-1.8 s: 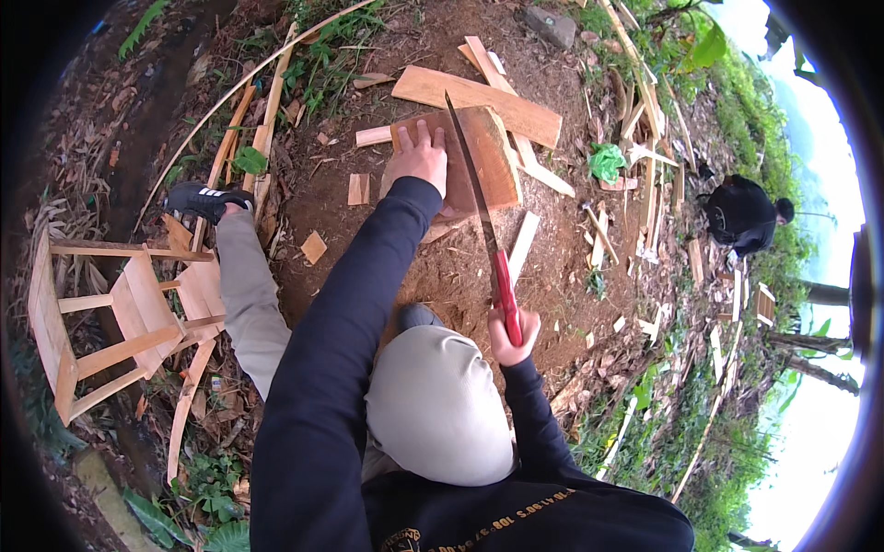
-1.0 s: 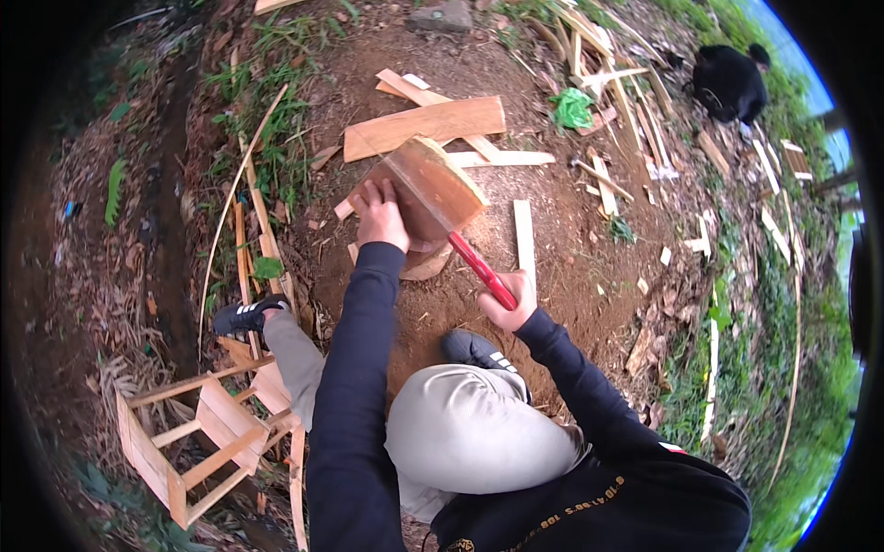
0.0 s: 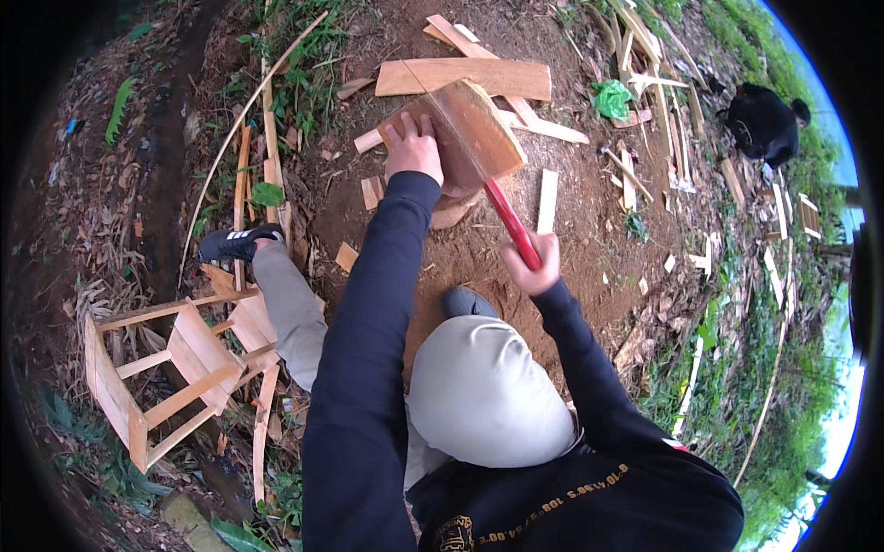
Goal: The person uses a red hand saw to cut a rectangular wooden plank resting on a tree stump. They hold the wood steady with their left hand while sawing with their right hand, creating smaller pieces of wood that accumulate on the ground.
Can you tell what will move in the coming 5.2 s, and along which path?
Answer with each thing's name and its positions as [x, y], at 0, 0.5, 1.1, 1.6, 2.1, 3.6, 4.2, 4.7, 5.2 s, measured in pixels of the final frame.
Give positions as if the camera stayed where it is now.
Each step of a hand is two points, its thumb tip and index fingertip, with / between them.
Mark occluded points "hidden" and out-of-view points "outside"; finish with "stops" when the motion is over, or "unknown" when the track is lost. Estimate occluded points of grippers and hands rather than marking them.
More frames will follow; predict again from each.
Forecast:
red-handled hand saw: [481, 172] [473, 165] [485, 204] [467, 178] [493, 203] [518, 173] [492, 173] stops
left hand: [441, 180]/[423, 116] [430, 177]/[410, 112] [416, 166]/[417, 117] [425, 182]/[411, 123] [425, 155]/[416, 117] [446, 156]/[416, 123] [434, 143]/[414, 118] stops
right hand: [510, 257]/[520, 267] [495, 246]/[509, 257] [508, 284]/[522, 292] [502, 262]/[507, 269] [520, 289]/[523, 296] [570, 243]/[561, 253] [536, 242]/[538, 253] [532, 240]/[533, 256] [530, 247]/[526, 255]

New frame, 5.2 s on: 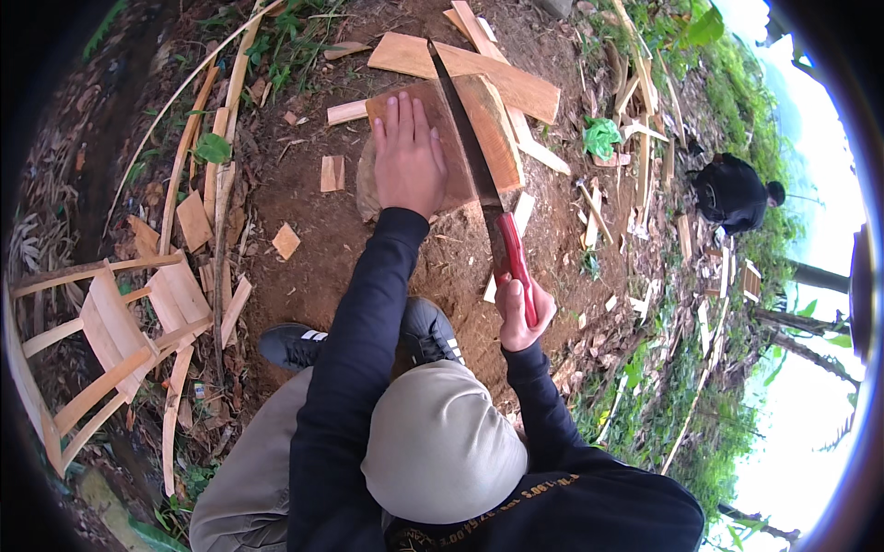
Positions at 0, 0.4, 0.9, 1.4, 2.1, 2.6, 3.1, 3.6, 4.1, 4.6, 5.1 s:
right hand: [512, 279]/[500, 284] [510, 282]/[499, 288] [508, 278]/[502, 293] [500, 281]/[495, 294] [489, 282]/[492, 283] [471, 299]/[486, 304] [496, 286]/[515, 303] [486, 281]/[500, 296] [493, 285]/[509, 303] [495, 292]/[511, 307] [502, 298]/[515, 315]

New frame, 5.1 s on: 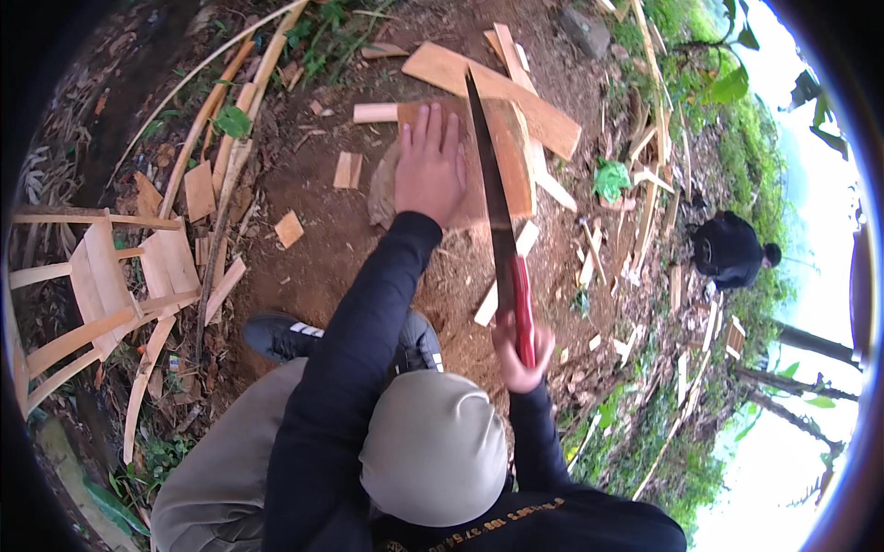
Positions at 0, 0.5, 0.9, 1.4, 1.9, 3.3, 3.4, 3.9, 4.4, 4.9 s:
red-handled hand saw: [500, 225] [501, 155] [501, 143] [503, 171] [494, 130] [480, 173] [484, 226] [485, 209] [484, 221] [481, 244]
right hand: [497, 318]/[507, 336] [497, 257]/[506, 275] [506, 246]/[514, 263] [501, 262]/[512, 282] [500, 219]/[511, 239] [475, 293]/[489, 309] [479, 327]/[494, 342] [481, 324]/[495, 339] [488, 329]/[498, 342] [482, 349]/[490, 358]

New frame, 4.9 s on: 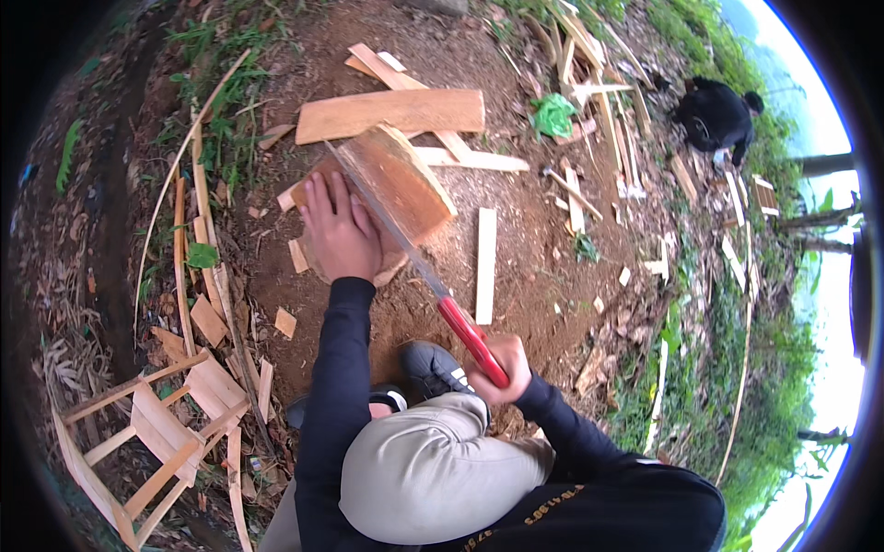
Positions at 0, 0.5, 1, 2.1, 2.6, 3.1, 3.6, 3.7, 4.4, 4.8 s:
red-handled hand saw: [424, 268] [420, 237] [428, 232] [416, 228] [411, 227] [418, 238] [438, 237] [438, 235] [431, 230] [424, 229]
right hand: [469, 362]/[480, 366] [465, 334]/[489, 344] [476, 314]/[483, 317] [459, 296]/[473, 314] [458, 301]/[467, 317] [476, 322]/[472, 327] [500, 322]/[499, 309] [495, 321]/[499, 312] [480, 311]/[493, 309] [470, 309]/[482, 310]

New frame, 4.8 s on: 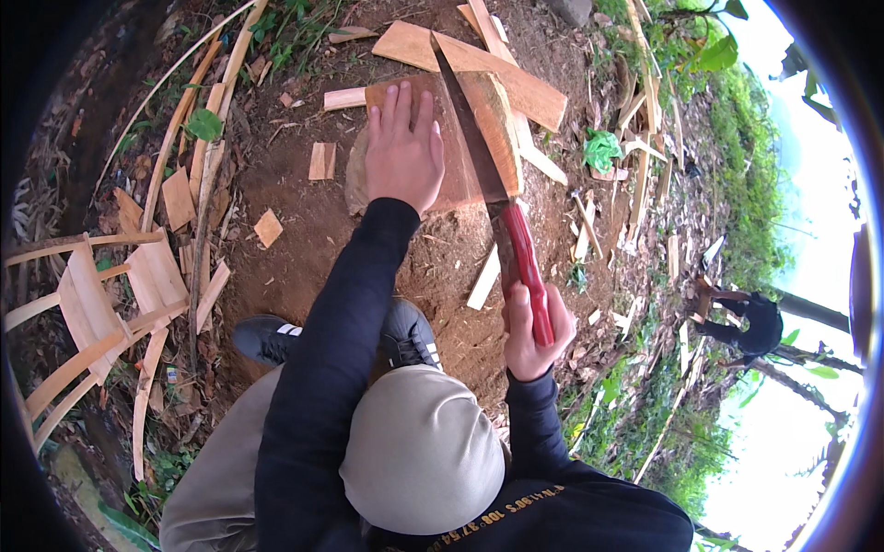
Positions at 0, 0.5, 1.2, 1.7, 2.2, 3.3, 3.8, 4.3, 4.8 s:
red-handled hand saw: [495, 193] [497, 208] [482, 201] [479, 203] [479, 203] [467, 202] [467, 173] [466, 187] [466, 177]
right hand: [510, 289]/[515, 295] [516, 287]/[513, 295] [507, 301]/[494, 309] [512, 297]/[495, 320] [508, 297]/[491, 315] [494, 287]/[484, 305] [480, 273]/[476, 283] [485, 276]/[479, 285] [485, 267]/[479, 290]

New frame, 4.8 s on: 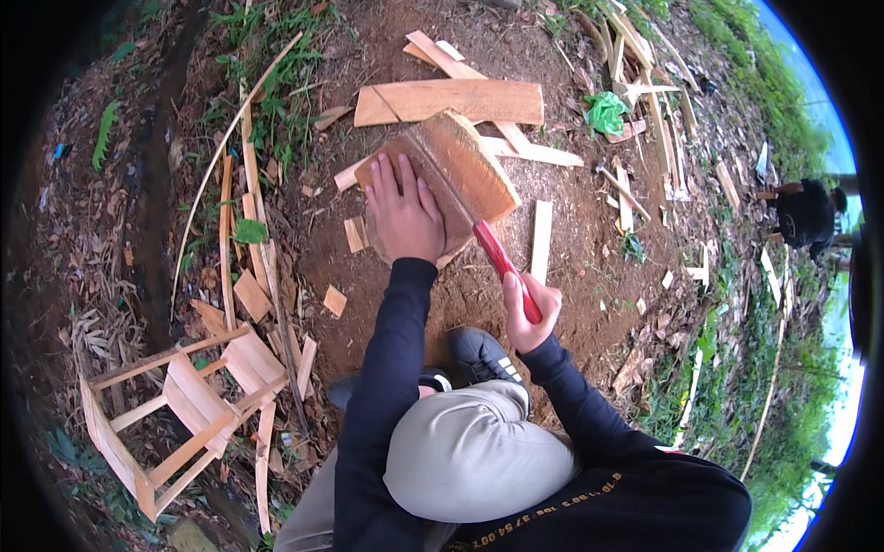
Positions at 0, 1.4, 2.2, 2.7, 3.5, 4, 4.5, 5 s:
red-handled hand saw: [466, 211] [471, 203] [472, 222] [466, 182] [467, 223] [472, 206] [475, 224] [451, 191]
right hand: [509, 283]/[513, 304] [524, 273]/[520, 293] [520, 278]/[513, 293] [511, 248]/[502, 260] [513, 279]/[507, 296] [512, 266]/[511, 280] [518, 282]/[511, 290] [495, 271]/[492, 266]

